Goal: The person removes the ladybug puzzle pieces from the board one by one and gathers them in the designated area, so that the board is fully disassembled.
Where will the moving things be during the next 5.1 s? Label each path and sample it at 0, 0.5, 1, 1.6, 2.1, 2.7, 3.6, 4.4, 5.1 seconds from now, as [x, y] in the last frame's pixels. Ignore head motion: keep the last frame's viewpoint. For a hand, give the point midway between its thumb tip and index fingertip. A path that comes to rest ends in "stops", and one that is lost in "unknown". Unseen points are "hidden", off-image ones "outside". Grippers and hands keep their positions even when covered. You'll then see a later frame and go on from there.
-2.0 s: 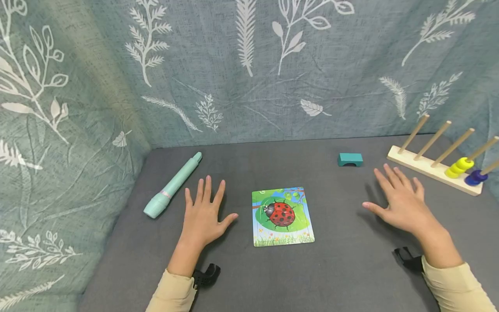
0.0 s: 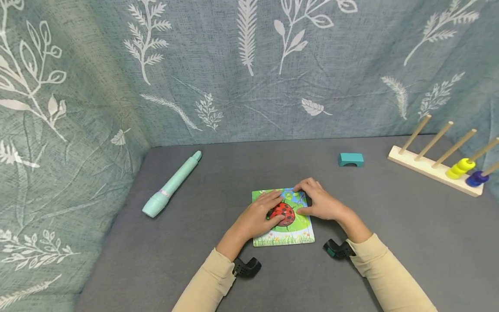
blue puzzle corner piece with leaves: [295, 196] [295, 195] [295, 196] [296, 195] [303, 193] [347, 188] [391, 188] stops
right hand: [284, 200] [283, 199] [284, 196] [285, 195] [293, 190] [335, 185] [377, 185] [380, 184] [379, 180]

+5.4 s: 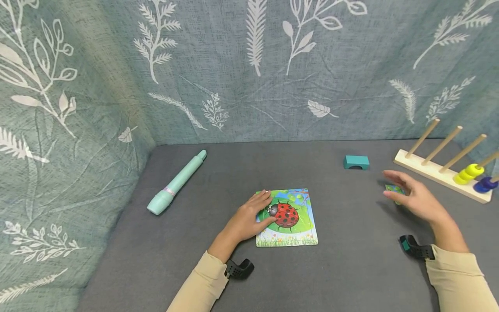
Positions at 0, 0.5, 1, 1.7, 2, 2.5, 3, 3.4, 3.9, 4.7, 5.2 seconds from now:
blue, green and red puzzle edge piece: [281, 198] [281, 198] [281, 198] [281, 198] [281, 198] [281, 198] [282, 198] [282, 198] [282, 197] [286, 197] [316, 191]
right hand: [369, 180] [324, 180] [289, 192] [279, 201] [277, 201] [276, 202] [275, 201] [275, 201] [275, 199] [279, 195] [308, 190]

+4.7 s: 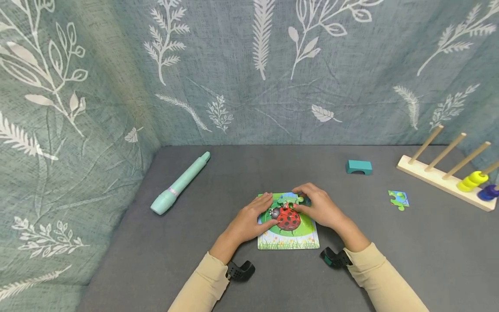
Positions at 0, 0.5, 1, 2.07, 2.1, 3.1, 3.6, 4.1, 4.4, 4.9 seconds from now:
blue, green and red puzzle edge piece: [289, 200] [319, 194] [360, 194] [365, 196] stops
right hand: [282, 198] [311, 193] [348, 192] [355, 194] [356, 194] [339, 191] [316, 198] [288, 201] [271, 203] [263, 208]

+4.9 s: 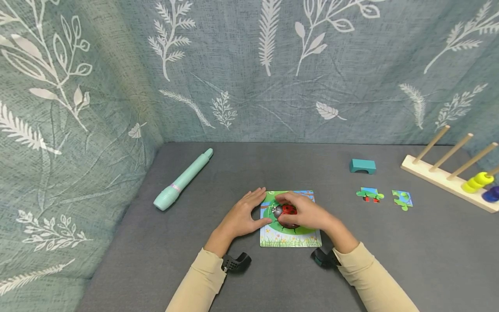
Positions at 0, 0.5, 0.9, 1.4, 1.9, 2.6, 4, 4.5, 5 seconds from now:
green puzzle corner piece: [271, 199] [271, 199] [273, 199] [274, 199] [274, 200] [294, 198] [343, 192] stops
right hand: [266, 205] [267, 205] [267, 202] [266, 201] [265, 200] [285, 196] [334, 190] [326, 188] [302, 205]

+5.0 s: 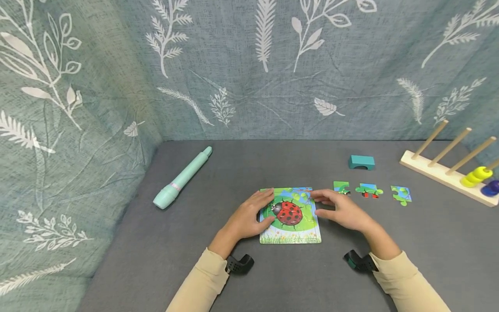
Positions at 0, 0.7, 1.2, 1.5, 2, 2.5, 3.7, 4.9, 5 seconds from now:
lime and red puzzle edge piece: [305, 213] [305, 213] [305, 213] [305, 213] [305, 212] [305, 212] [373, 207] [405, 218] [405, 218]
left hand: [265, 205] [279, 218] [278, 218] unknown
right hand: [300, 201] [296, 210] [295, 213] [295, 213] [295, 212] [293, 213] [363, 205] [394, 217] [394, 216]

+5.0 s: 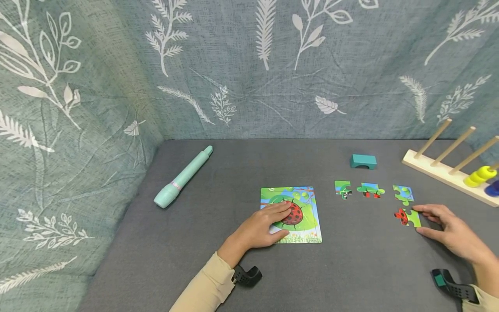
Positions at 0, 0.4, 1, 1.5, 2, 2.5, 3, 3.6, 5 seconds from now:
red black-spotted puzzle piece: [292, 214] [292, 214] [292, 214] [292, 214] [292, 214] [292, 214] [290, 212] [291, 210] [357, 208]
right hand: [397, 215] [400, 211] [391, 207] [348, 203] [298, 205] [280, 211] [281, 213] [281, 212] [346, 205]

